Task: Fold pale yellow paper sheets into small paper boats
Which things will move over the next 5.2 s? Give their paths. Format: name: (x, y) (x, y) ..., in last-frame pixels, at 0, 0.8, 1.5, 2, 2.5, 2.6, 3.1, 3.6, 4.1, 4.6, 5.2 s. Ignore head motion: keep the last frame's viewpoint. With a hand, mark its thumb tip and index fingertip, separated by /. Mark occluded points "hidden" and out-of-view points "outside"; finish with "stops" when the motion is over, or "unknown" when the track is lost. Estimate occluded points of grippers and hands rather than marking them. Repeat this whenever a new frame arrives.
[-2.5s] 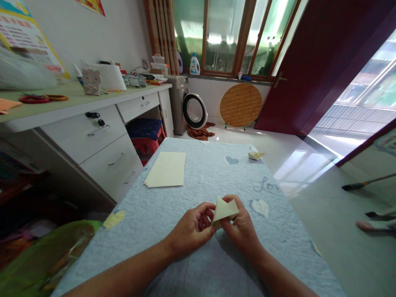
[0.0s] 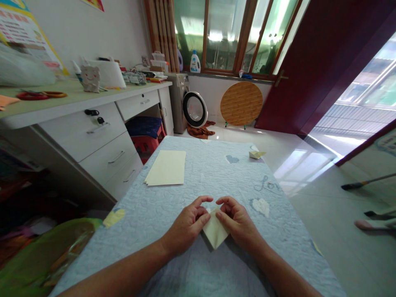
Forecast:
folded pale yellow paper: (215, 230) (213, 220) (211, 218) (211, 215) (214, 215) (214, 215) (214, 213) (214, 214) (211, 219) (210, 222) (209, 223)
left hand: (213, 215)/(214, 202) (206, 211)/(211, 213) (205, 206)/(208, 209) (204, 204)/(209, 209) (203, 217)/(214, 213) (203, 216)/(214, 214) (203, 218)/(214, 207) (211, 216)/(217, 212) (209, 211)/(215, 212) (211, 215)/(208, 220) (211, 218)/(208, 223)
right hand: (215, 212)/(215, 207) (227, 214)/(222, 208) (229, 228)/(218, 221) (225, 217)/(222, 224) (227, 219)/(224, 221) (226, 219)/(222, 221) (226, 216)/(224, 220) (225, 215)/(219, 220) (221, 217)/(211, 222) (219, 225)/(211, 225) (217, 226)/(211, 228)

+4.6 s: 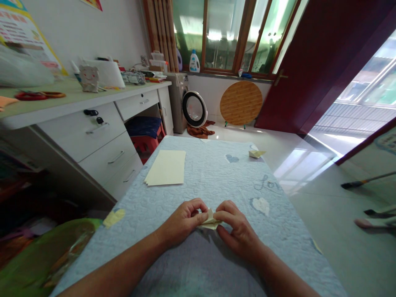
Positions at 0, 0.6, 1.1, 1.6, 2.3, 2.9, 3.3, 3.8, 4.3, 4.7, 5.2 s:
folded pale yellow paper: (210, 221) (209, 222) (214, 218) (211, 229) (209, 230) (210, 231) (210, 233) (207, 229) (209, 228) (207, 227) (212, 233)
left hand: (211, 214)/(208, 220) (211, 217)/(208, 222) (213, 222)/(215, 221) (212, 216)/(212, 223) (213, 212)/(211, 219) (214, 216)/(210, 221) (214, 215)/(212, 220) (212, 220)/(209, 221) (214, 219)/(212, 221) (209, 208)/(209, 222) (217, 222)/(212, 229)
right hand: (219, 224)/(211, 224) (217, 225)/(211, 227) (217, 217)/(218, 217) (216, 223)/(218, 227) (217, 222)/(220, 226) (215, 224)/(219, 228) (214, 219)/(220, 225) (211, 226)/(211, 230) (211, 219)/(218, 227) stops

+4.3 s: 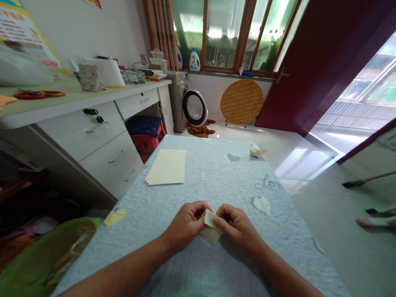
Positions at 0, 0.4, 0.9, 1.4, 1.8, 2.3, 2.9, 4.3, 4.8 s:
folded pale yellow paper: (210, 228) (208, 227) (213, 233) (217, 230) (220, 219) (216, 218) (215, 225) stops
left hand: (215, 218)/(213, 220) (210, 207)/(211, 221) (218, 221)/(214, 228) (215, 219)/(210, 227) (212, 216)/(212, 221) (205, 219)/(213, 217) (213, 236)/(214, 227) (205, 223)/(205, 226) (205, 218)/(204, 221)
right hand: (213, 219)/(220, 227) (213, 220)/(221, 229) (213, 218)/(220, 226) (219, 213)/(223, 221) (224, 210)/(223, 215) (225, 220)/(223, 224) (223, 239)/(218, 229) (223, 223)/(222, 227) (222, 217)/(223, 222)

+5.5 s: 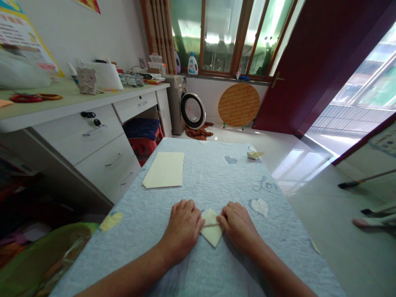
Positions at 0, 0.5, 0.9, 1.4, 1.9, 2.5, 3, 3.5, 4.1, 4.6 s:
folded pale yellow paper: (212, 228) (211, 228) (212, 229) (213, 228) (212, 228) (209, 226) (212, 227) (213, 227) (212, 220) (213, 219)
left hand: (202, 218)/(200, 222) (202, 218)/(200, 222) (205, 224)/(210, 225) (207, 235)/(213, 226) (206, 234)/(213, 227) (198, 233)/(202, 237) (197, 234)/(200, 240) (195, 234)/(199, 242) (205, 223)/(209, 210) (206, 220)/(208, 213)
right hand: (220, 216)/(221, 221) (220, 216)/(222, 222) (220, 216)/(222, 222) (221, 216)/(223, 222) (217, 218)/(216, 226) (210, 222)/(214, 223) (225, 220)/(220, 210) (228, 216)/(227, 217) (220, 226)/(221, 226) (224, 221)/(222, 223)

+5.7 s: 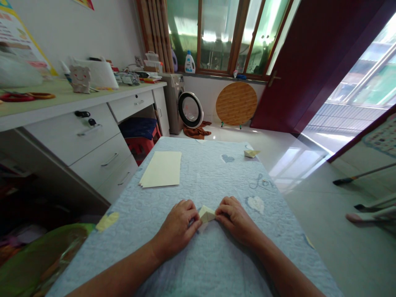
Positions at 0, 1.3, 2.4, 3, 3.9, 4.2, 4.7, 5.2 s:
left hand: (199, 221)/(199, 226) (197, 216)/(197, 221) (201, 228)/(210, 220) (200, 227)/(210, 219) (198, 230)/(211, 219) (198, 231)/(210, 221) (193, 231)/(199, 229) (192, 225)/(197, 215)
right hand: (217, 215)/(215, 220) (215, 211)/(217, 216) (215, 210)/(217, 216) (216, 211)/(218, 213) stops

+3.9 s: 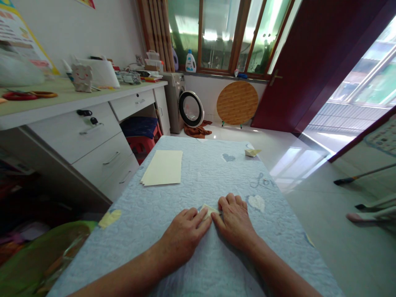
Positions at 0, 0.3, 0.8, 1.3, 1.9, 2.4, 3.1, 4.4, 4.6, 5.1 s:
left hand: (200, 227)/(212, 217) (199, 229)/(211, 219) (194, 229)/(200, 227) (194, 223)/(198, 213) (202, 216)/(207, 201) (206, 222)/(209, 198) (208, 221)/(214, 207) (205, 210)/(205, 209) (205, 213)/(205, 209) (207, 213)/(205, 198)
right hand: (214, 212)/(219, 212) (215, 212)/(218, 212) (220, 209)/(219, 210) (222, 209)/(220, 211) (215, 220)/(209, 203) (214, 210)/(216, 204) (204, 225)/(211, 223) (214, 215)/(211, 217) (215, 217)/(212, 217) (211, 213)/(214, 215)

